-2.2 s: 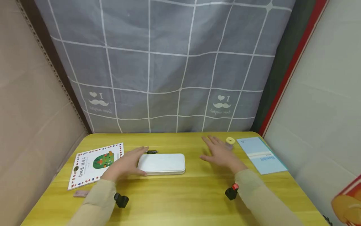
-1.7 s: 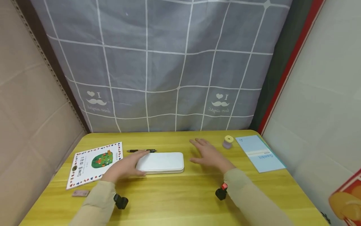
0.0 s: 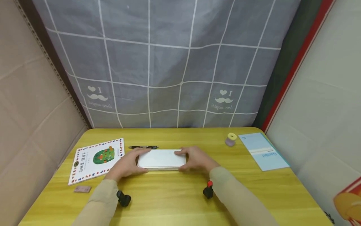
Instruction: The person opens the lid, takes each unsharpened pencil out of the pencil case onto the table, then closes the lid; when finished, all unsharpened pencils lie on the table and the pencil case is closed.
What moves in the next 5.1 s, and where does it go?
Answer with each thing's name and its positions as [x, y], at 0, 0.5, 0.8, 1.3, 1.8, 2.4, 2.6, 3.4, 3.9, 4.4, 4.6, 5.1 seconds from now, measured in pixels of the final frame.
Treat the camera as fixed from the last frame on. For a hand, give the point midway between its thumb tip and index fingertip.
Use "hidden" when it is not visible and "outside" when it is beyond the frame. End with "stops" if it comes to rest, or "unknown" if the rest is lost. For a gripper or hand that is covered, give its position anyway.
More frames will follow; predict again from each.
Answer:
left hand: [149, 161] [148, 160] [148, 159] [143, 156] [142, 154] [144, 155] stops
right hand: [176, 163] [176, 161] [176, 161] [178, 148] [182, 142] [183, 146] [184, 146] [177, 156] stops

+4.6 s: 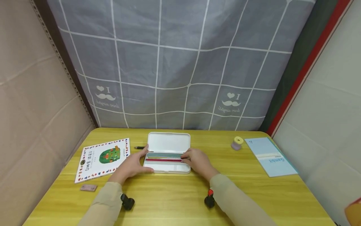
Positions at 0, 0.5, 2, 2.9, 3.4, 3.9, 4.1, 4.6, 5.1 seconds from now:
red unsharpened pencil: [166, 159] [167, 159] [213, 152] stops
right hand: [180, 161] [182, 160] [229, 153] [225, 153] [217, 147] [198, 148] [189, 155] [182, 159] [181, 160]

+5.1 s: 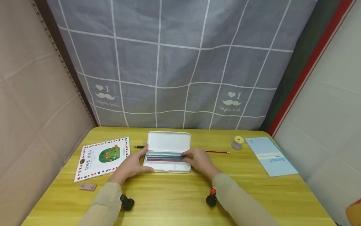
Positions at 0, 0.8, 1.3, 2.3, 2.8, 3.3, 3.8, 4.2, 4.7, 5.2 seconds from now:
dark blue unsharpened pencil: [166, 157] [167, 157] [172, 151] [215, 155] [212, 155] stops
right hand: [181, 159] [181, 160] [188, 156] [230, 157] [227, 156] [225, 157] [225, 156] [222, 147] [202, 147] [183, 159]

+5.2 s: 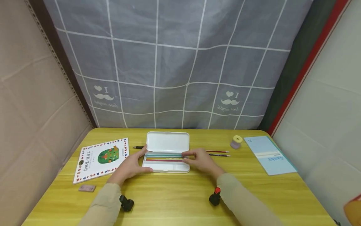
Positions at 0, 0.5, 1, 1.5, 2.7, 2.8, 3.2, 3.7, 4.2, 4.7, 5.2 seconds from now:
yellow unsharpened pencil: [166, 159] [166, 159] [166, 158] [167, 156] [207, 152] [209, 153] [213, 157] stops
right hand: [182, 158] [180, 158] [180, 161] [182, 158] [223, 153] [226, 153] [229, 157] [227, 160] [226, 160] [216, 147] [189, 151]

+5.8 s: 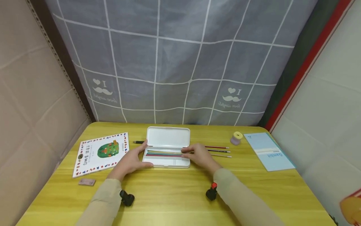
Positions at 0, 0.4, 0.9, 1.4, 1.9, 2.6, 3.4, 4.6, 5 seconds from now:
yellow unsharpened pencil: [166, 153] [166, 153] [166, 153] [179, 149] [194, 153] [212, 156] [211, 159] stops
right hand: [180, 155] [179, 155] [179, 155] [189, 151] [208, 154] [224, 159] [224, 162] [196, 148] [182, 153]

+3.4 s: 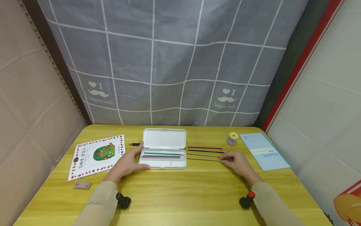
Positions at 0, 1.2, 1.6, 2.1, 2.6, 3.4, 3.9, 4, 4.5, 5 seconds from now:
red unsharpened pencil: [162, 157] [162, 157] [162, 157] [162, 157] [162, 156] [174, 151] [200, 155] [204, 155] [209, 162] [208, 163]
right hand: [220, 162] [192, 149] [179, 154] [176, 156] [175, 158] [190, 153] [216, 157] [219, 158] [225, 163] [223, 166]

